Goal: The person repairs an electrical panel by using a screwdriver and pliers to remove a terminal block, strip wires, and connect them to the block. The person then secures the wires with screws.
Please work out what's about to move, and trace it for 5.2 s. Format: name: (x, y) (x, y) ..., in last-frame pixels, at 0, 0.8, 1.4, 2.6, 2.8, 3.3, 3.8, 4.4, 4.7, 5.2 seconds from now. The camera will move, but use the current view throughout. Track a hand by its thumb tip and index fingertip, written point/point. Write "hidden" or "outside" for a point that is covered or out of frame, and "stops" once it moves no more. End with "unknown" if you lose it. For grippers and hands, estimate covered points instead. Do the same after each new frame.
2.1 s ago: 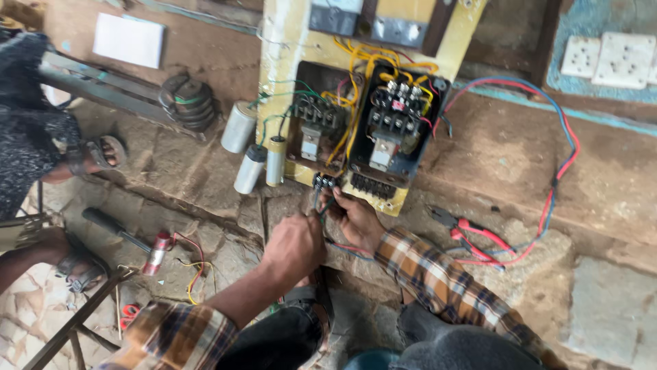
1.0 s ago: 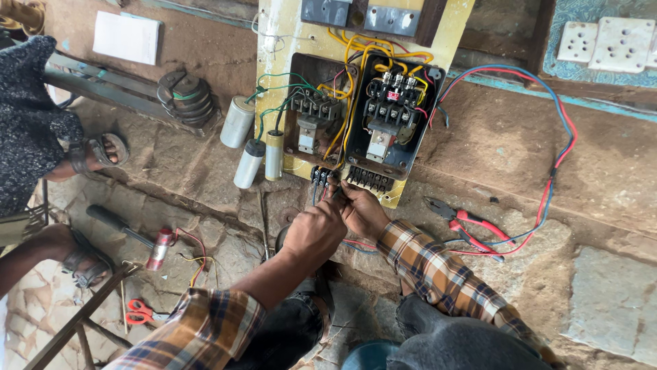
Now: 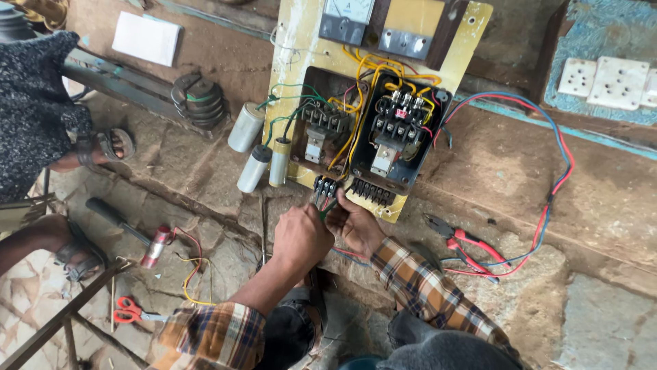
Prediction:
green-handled screwdriver with teal shaft: (325, 213) (349, 263) (372, 233) (372, 232) (370, 227) (372, 230) (372, 237) (329, 275) (229, 319) (239, 291)
long black terminal block: (373, 192) (373, 192) (373, 192) (373, 192) (373, 192) (373, 192) (373, 192) (374, 192) (374, 189) (396, 217)
left hand: (321, 217)/(312, 223) (340, 276)/(329, 273) (365, 252)/(358, 249) (367, 247)/(362, 256) (367, 255)/(360, 249) (367, 238)/(354, 247) (367, 245)/(351, 249) (314, 306)/(301, 304) (216, 342)/(205, 336) (221, 305)/(218, 313)
right hand: (338, 193)/(334, 202) (377, 222)/(364, 225) (388, 214)/(377, 214) (381, 215)/(369, 214) (381, 209)/(370, 215) (385, 212)/(372, 216) (383, 212)/(376, 220) (390, 208)/(393, 201) (384, 217)/(396, 203) (415, 230)/(413, 225)

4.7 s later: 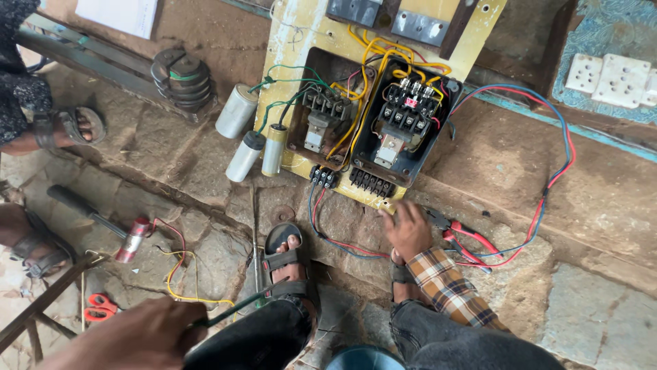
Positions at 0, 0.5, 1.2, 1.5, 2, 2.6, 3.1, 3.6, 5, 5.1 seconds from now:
green-handled screwdriver with teal shaft: (221, 317) (230, 286) (250, 268) (241, 251) (169, 359) outside outside outside (558, 241) (418, 275)
long black terminal block: (372, 183) (392, 212) (544, 191) (524, 180) outside outside outside outside outside (204, 329)
left hand: (207, 342)/(194, 335) (211, 301)/(207, 310) (234, 279)/(232, 281) (236, 262)/(237, 266) outside outside outside outside outside/(280, 360) outside/(195, 283)
right hand: (380, 212)/(393, 198) (412, 227)/(409, 222) (556, 216)/(539, 212) (533, 198)/(525, 200) outside outside outside outside (609, 160)/(459, 175) (425, 204)/(375, 193)

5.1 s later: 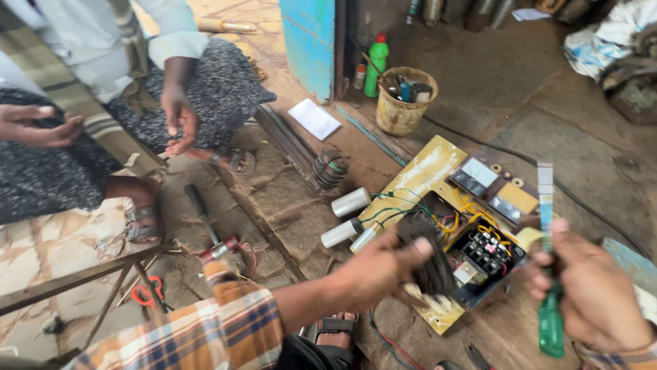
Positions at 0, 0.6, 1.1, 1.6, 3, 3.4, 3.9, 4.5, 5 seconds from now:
green-handled screwdriver with teal shaft: (547, 262) (520, 275) (605, 233) (553, 228) (485, 208) (479, 214) (485, 218) (486, 216) (485, 212)
long black terminal block: (426, 257) (408, 227) (399, 234) (437, 266) (456, 297) (459, 303) stops
left hand: (428, 243)/(429, 236) (401, 184)/(421, 198) (388, 235)/(409, 212) (415, 258)/(448, 255) (429, 284)/(470, 291) (431, 287)/(468, 298) stops
right hand: (566, 225)/(537, 227) (513, 264)/(504, 239) (593, 244)/(560, 227) (527, 240)/(541, 215) (472, 239)/(464, 220) (470, 240)/(464, 223) (464, 238)/(464, 222) (463, 241)/(467, 220) (465, 233)/(473, 221)

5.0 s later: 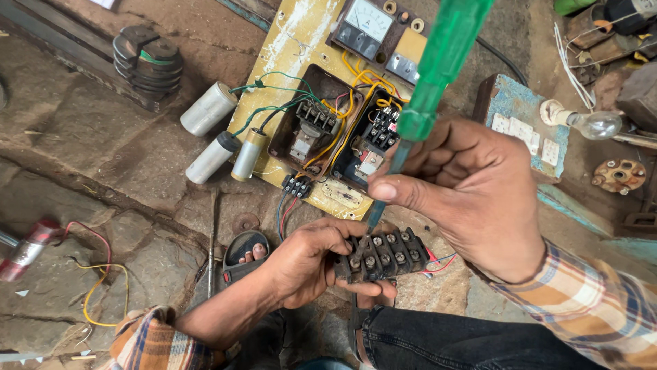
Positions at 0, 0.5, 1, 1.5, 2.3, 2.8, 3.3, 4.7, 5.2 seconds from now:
green-handled screwdriver with teal shaft: (411, 139) (396, 114) (381, 117) (431, 111) (405, 123) (392, 126) (410, 121) (420, 124) (420, 122)
long black terminal block: (382, 255) (378, 257) (372, 257) (367, 257) (368, 258) (366, 262) (365, 258) stops
left hand: (342, 247)/(390, 234) (340, 234)/(395, 241) (343, 207)/(383, 240) (340, 210)/(374, 240) (342, 213)/(381, 246) (339, 200)/(383, 255) (333, 197)/(379, 247) (333, 201)/(379, 247) (339, 204)/(374, 244)
right hand: (385, 186)/(392, 156) (368, 157)/(373, 132) (363, 153)/(362, 128) (413, 139)/(409, 115) (386, 158)/(394, 137) (382, 167)/(365, 133) (400, 159)/(393, 131) (407, 159)/(406, 136) (407, 157)/(404, 138)

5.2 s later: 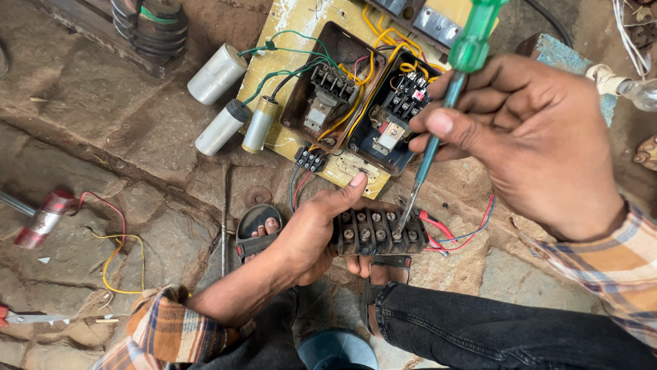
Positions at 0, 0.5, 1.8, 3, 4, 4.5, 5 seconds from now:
green-handled screwdriver with teal shaft: (460, 76) (454, 101) (506, 61) hidden (566, 107) (492, 84) (481, 66)
long black terminal block: (378, 231) (375, 227) (371, 220) (371, 214) (368, 212) (363, 204) (363, 204)
left hand: (356, 174)/(393, 217) (353, 169)/(389, 214) (354, 168)/(385, 202) (361, 184)/(383, 194) (352, 182)/(376, 189) (349, 176)/(372, 180) (347, 175)/(372, 180)
right hand: (441, 119)/(439, 96) (428, 141)/(417, 103) (457, 120)/(447, 98) outside (491, 154)/(499, 88) (449, 154)/(420, 114) (429, 135)/(426, 98)

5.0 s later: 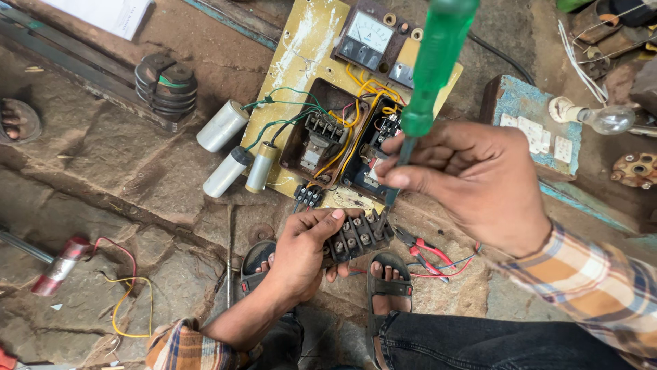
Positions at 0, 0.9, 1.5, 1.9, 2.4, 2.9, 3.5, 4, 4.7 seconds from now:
green-handled screwdriver with teal shaft: (415, 128) (427, 124) (466, 90) (440, 149) (437, 257) (417, 285) (397, 282) stops
long black terminal block: (355, 236) (354, 237) (337, 220) (328, 216) (319, 218) (197, 243) (141, 308) (161, 292) (185, 276)
short yellow wire: (149, 283) (149, 283) (149, 283) (149, 283) (149, 283) (149, 283) (109, 296) (122, 250) (214, 270)
left hand: (339, 212)/(362, 215) (338, 211)/(361, 216) (316, 204)/(344, 199) (304, 203)/(332, 196) (298, 203)/(319, 208) (188, 249)/(189, 235) (162, 303)/(136, 312) (181, 293)/(165, 292) (199, 283)/(174, 274)
right hand: (399, 175)/(393, 146) (412, 170)/(396, 133) (499, 100)/(496, 84) (443, 173)/(440, 165) (436, 269)/(439, 259) (423, 304)/(423, 285) (413, 232)/(413, 221) (217, 258)/(213, 252) (281, 207)/(274, 203)

